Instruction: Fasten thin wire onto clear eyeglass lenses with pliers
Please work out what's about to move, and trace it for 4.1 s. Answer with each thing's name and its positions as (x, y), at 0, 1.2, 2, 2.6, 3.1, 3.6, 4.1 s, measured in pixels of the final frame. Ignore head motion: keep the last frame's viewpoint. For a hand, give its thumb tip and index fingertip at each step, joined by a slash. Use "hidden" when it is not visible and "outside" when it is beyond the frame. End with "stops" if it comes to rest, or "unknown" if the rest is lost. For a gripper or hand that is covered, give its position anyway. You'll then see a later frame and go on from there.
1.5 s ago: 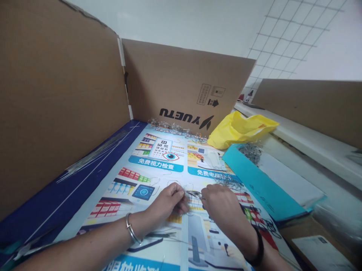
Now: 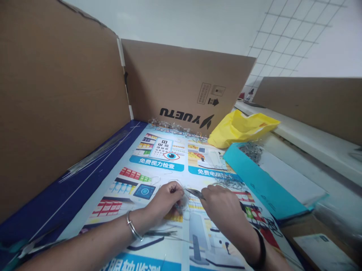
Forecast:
left hand: (186, 191)/(182, 195) (186, 193)/(184, 197) (189, 195)/(186, 202) (187, 194)/(185, 201) (186, 195)/(183, 201) stops
right hand: (205, 196)/(206, 201) (199, 198)/(206, 205) (196, 197)/(203, 204) (196, 197)/(203, 204) (197, 197)/(202, 203) (198, 197)/(201, 193) (195, 199)/(202, 202)

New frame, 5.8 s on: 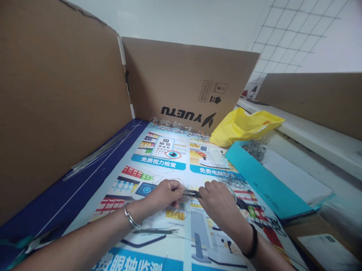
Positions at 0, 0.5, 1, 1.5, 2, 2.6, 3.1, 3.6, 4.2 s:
yellow-handled pliers: (198, 194) (198, 195) (197, 195) (198, 196) (198, 197) (195, 201) stops
left hand: (184, 194)/(182, 196) (185, 193)/(183, 196) (183, 194)/(182, 197) (186, 192)/(182, 198) (186, 195)/(184, 199) (185, 203)/(181, 203) (182, 203)/(180, 204) (182, 204)/(180, 205) (184, 200)/(180, 203)
right hand: (201, 195)/(203, 197) (201, 194)/(202, 197) (201, 196)/(202, 198) (200, 197)/(201, 198) (204, 194)/(205, 199) (202, 198)/(202, 203) (200, 201)/(201, 203) (202, 200)/(201, 204) (203, 202)/(200, 204)

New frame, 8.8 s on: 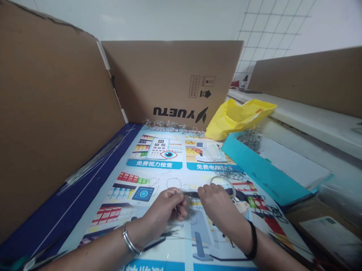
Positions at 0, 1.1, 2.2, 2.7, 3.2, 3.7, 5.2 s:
yellow-handled pliers: (197, 195) (198, 197) (202, 186) (195, 192) (194, 194) (193, 194) (191, 198)
clear eyeglass lenses with thin wire: (183, 196) (183, 197) (179, 194) (178, 194) (178, 194) stops
left hand: (185, 192)/(184, 201) (186, 195)/(182, 201) (179, 188)/(176, 195) (179, 188)/(176, 196) (179, 190)/(176, 198) (179, 189)/(176, 197) (173, 197)/(175, 198)
right hand: (206, 196)/(203, 198) (204, 199)/(203, 202) (200, 194)/(191, 186) (203, 196)/(196, 188) (204, 197)/(195, 189) (204, 199)/(195, 189) (202, 201)/(193, 193)

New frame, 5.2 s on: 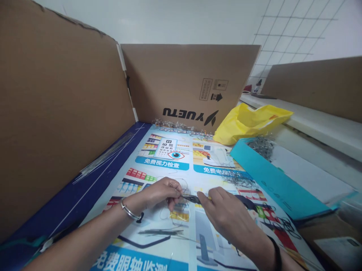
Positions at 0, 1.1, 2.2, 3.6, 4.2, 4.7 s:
left hand: (180, 197)/(182, 198) (181, 194)/(182, 197) (185, 191)/(182, 195) (186, 190)/(183, 195) (185, 187)/(183, 193) (187, 189)/(183, 195)

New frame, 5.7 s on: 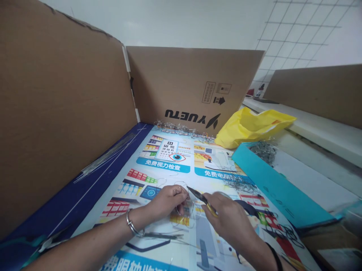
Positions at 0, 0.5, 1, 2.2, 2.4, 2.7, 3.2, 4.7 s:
yellow-handled pliers: (204, 200) (205, 201) (205, 198) (170, 182) (184, 179) (197, 183) (193, 188) (188, 189)
clear eyeglass lenses with thin wire: (187, 199) (187, 199) (176, 183) (156, 171) (159, 170) (169, 181) (174, 192) (175, 192)
left hand: (190, 194)/(186, 200) (189, 193)/(187, 202) (171, 167)/(172, 174) (156, 158)/(157, 160) (158, 159)/(159, 162) (169, 171)/(171, 175) (176, 182)/(179, 188) (174, 178)/(177, 179)
right hand: (206, 204)/(203, 198) (206, 205)/(204, 208) (203, 205)/(203, 194) (174, 183)/(174, 183) (186, 181)/(186, 177) (198, 186)/(198, 181) (195, 190)/(193, 185) (184, 191)/(188, 201)

